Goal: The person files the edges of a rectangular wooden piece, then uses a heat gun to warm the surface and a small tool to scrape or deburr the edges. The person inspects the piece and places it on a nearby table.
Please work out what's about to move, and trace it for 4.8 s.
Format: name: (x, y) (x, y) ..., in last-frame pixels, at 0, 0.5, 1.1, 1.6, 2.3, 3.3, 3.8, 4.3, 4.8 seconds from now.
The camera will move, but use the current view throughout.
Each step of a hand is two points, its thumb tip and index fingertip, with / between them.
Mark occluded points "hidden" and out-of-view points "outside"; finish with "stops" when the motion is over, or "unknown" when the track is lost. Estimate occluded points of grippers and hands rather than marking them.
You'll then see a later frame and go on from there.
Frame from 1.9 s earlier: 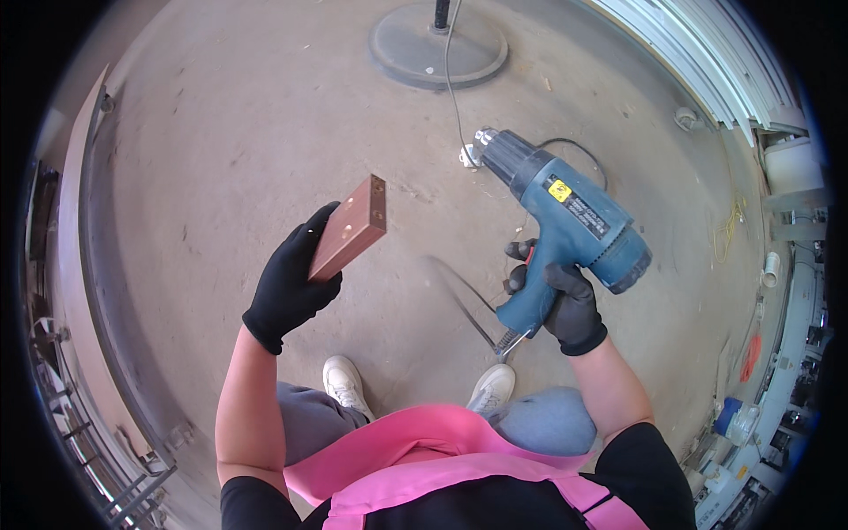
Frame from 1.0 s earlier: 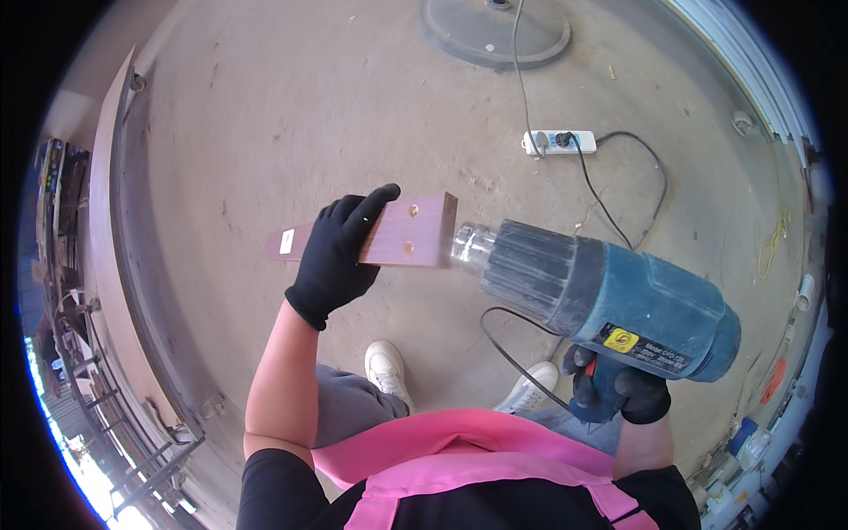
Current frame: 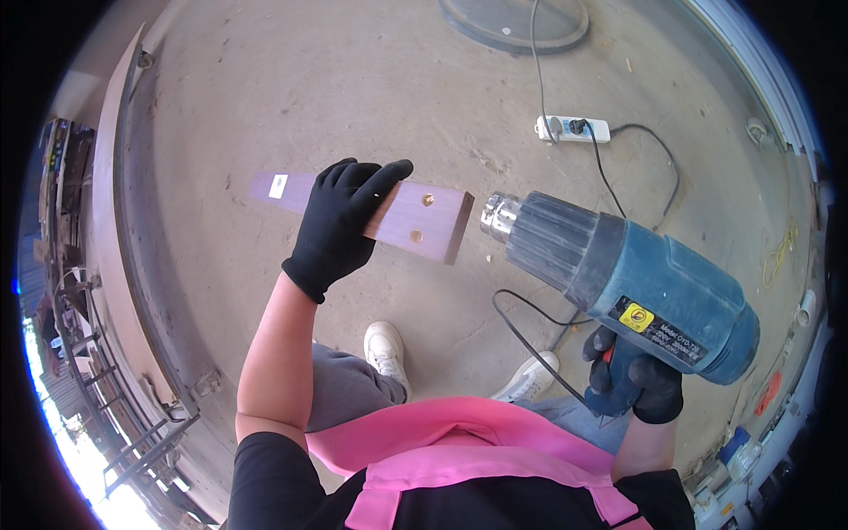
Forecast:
blue corded heat gun: (629, 276) (615, 303) (629, 277) (620, 298) (635, 276) (623, 294) (636, 275) (615, 305) (636, 271)
right hand: (638, 350)/(603, 319) (593, 363)/(582, 355) (640, 354)/(604, 327) (633, 361)/(599, 336) (640, 358)/(609, 326) (631, 374)/(602, 345) (631, 380)/(613, 331) (625, 387)/(598, 354) (630, 374)/(611, 325)

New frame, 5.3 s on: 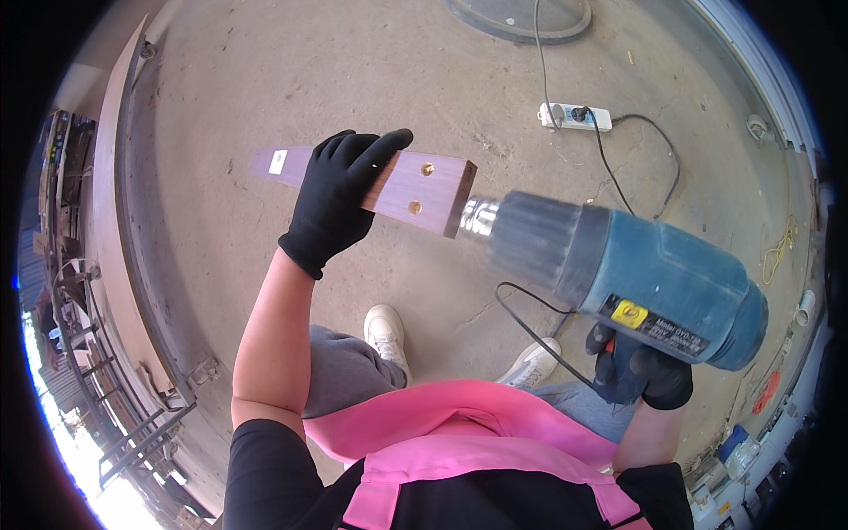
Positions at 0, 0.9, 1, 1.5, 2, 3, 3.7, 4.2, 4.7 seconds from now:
long reddish-brown wooden board: (376, 182) (380, 186) (383, 187) (368, 177) (378, 194) (385, 225) (397, 225) (404, 240) (406, 238)
blue corded heat gun: (625, 268) (639, 248) (642, 241) (626, 251) (521, 206) (561, 231) stops
left hand: (373, 178)/(409, 137) (377, 183)/(415, 143) (379, 184)/(416, 143) (366, 179)/(397, 132) (375, 211)/(389, 147) (379, 219)/(422, 181) (386, 220)/(428, 181) (397, 233)/(443, 198) (403, 231)/(437, 190)
right hand: (632, 360)/(604, 317) (641, 345)/(620, 292) (642, 343)/(624, 287) (640, 339)/(602, 296) (525, 219)/(506, 232) (491, 235)/(489, 247) (503, 233)/(492, 245) (506, 249)/(506, 268) (513, 250)/(491, 259)

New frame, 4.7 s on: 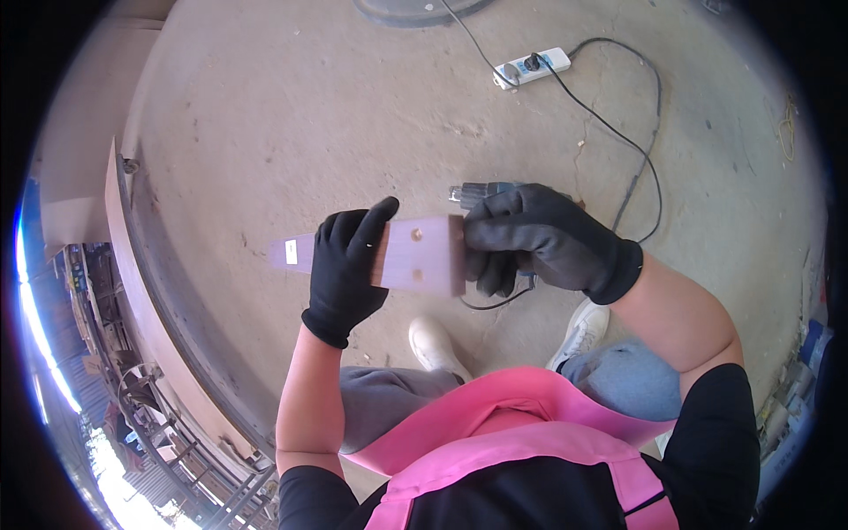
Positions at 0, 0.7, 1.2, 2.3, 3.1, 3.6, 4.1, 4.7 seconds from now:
long reddish-brown wooden board: (387, 254) (386, 263) (383, 259) (383, 254) (370, 174) (486, 220) (538, 274) (555, 272)
left hand: (386, 248)/(395, 201) (382, 256)/(402, 210) (380, 254)/(398, 203) (377, 250)/(389, 197) (447, 267)/(423, 196) (373, 236)/(358, 196) (426, 272)/(450, 250) (431, 271)/(456, 249)
right hand: (474, 232)/(461, 247) (477, 254)/(491, 256) (482, 242)/(486, 247) (478, 248)/(477, 260) (336, 176)/(327, 121) (482, 226)/(462, 152) (512, 276)/(491, 217) (532, 271)/(520, 219)

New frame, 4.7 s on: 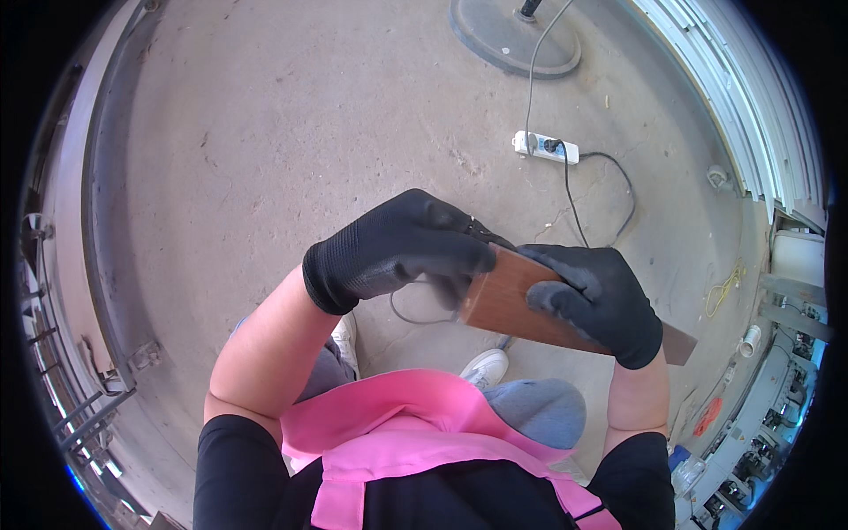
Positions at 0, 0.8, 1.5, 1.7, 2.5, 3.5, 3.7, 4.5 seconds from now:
long reddish-brown wooden board: (546, 307) (553, 290) (527, 113) (446, 128) (423, 194) (420, 203) (413, 202) (382, 161)
blue corded heat gun: (504, 231) (504, 231) (504, 231) (504, 231) (482, 241) (617, 213) (697, 223) (633, 314)
left hand: (474, 265)/(488, 258) (487, 223)/(501, 220) (485, 266)/(490, 159) (433, 202)/(422, 121) (410, 225)/(424, 159) (401, 226)/(428, 169) (391, 226)/(419, 167) (375, 179)/(400, 114)
right hand: (535, 299)/(531, 259) (541, 280)/(542, 235) (581, 122)/(547, 67) (505, 210)/(489, 204) (466, 226)/(464, 232) (569, 236)/(555, 224) (637, 252)/(617, 221) (618, 364)/(577, 338)

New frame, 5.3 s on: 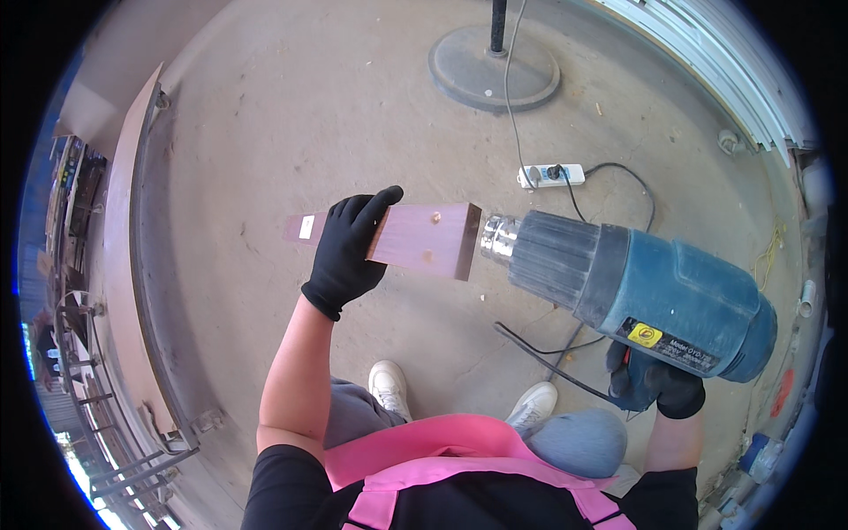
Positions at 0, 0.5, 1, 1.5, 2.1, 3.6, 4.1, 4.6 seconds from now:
blue corded heat gun: (636, 289) (638, 279) (635, 322) (646, 283) (654, 273) (662, 277) (664, 272) (657, 291)
right hand: (652, 353)/(616, 317) (665, 360)/(628, 306) (670, 349)/(617, 343) (667, 368)/(630, 327) (686, 343)/(631, 331) (682, 375)/(644, 326) (672, 375)/(647, 316) (680, 373)/(649, 311)

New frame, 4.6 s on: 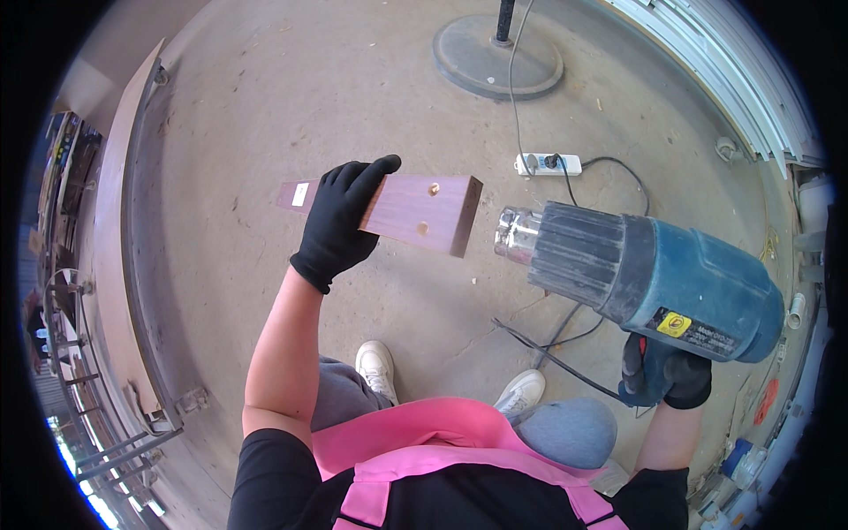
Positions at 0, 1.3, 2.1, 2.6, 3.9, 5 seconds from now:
long reddish-brown wooden board: (387, 208) (407, 245) (407, 253) (419, 248) (409, 242) (408, 234)
blue corded heat gun: (652, 278) (563, 257) stops
left hand: (379, 208)/(395, 161) (392, 241)/(422, 203) (395, 253)/(432, 216) (406, 243)/(436, 202) (402, 241)/(421, 195) (397, 233)/(423, 191)
right hand: (675, 359)/(644, 297) (507, 244)/(501, 252) (517, 270)/(524, 282) (535, 251)/(541, 260) (528, 261)/(530, 215) (543, 267)/(555, 241)

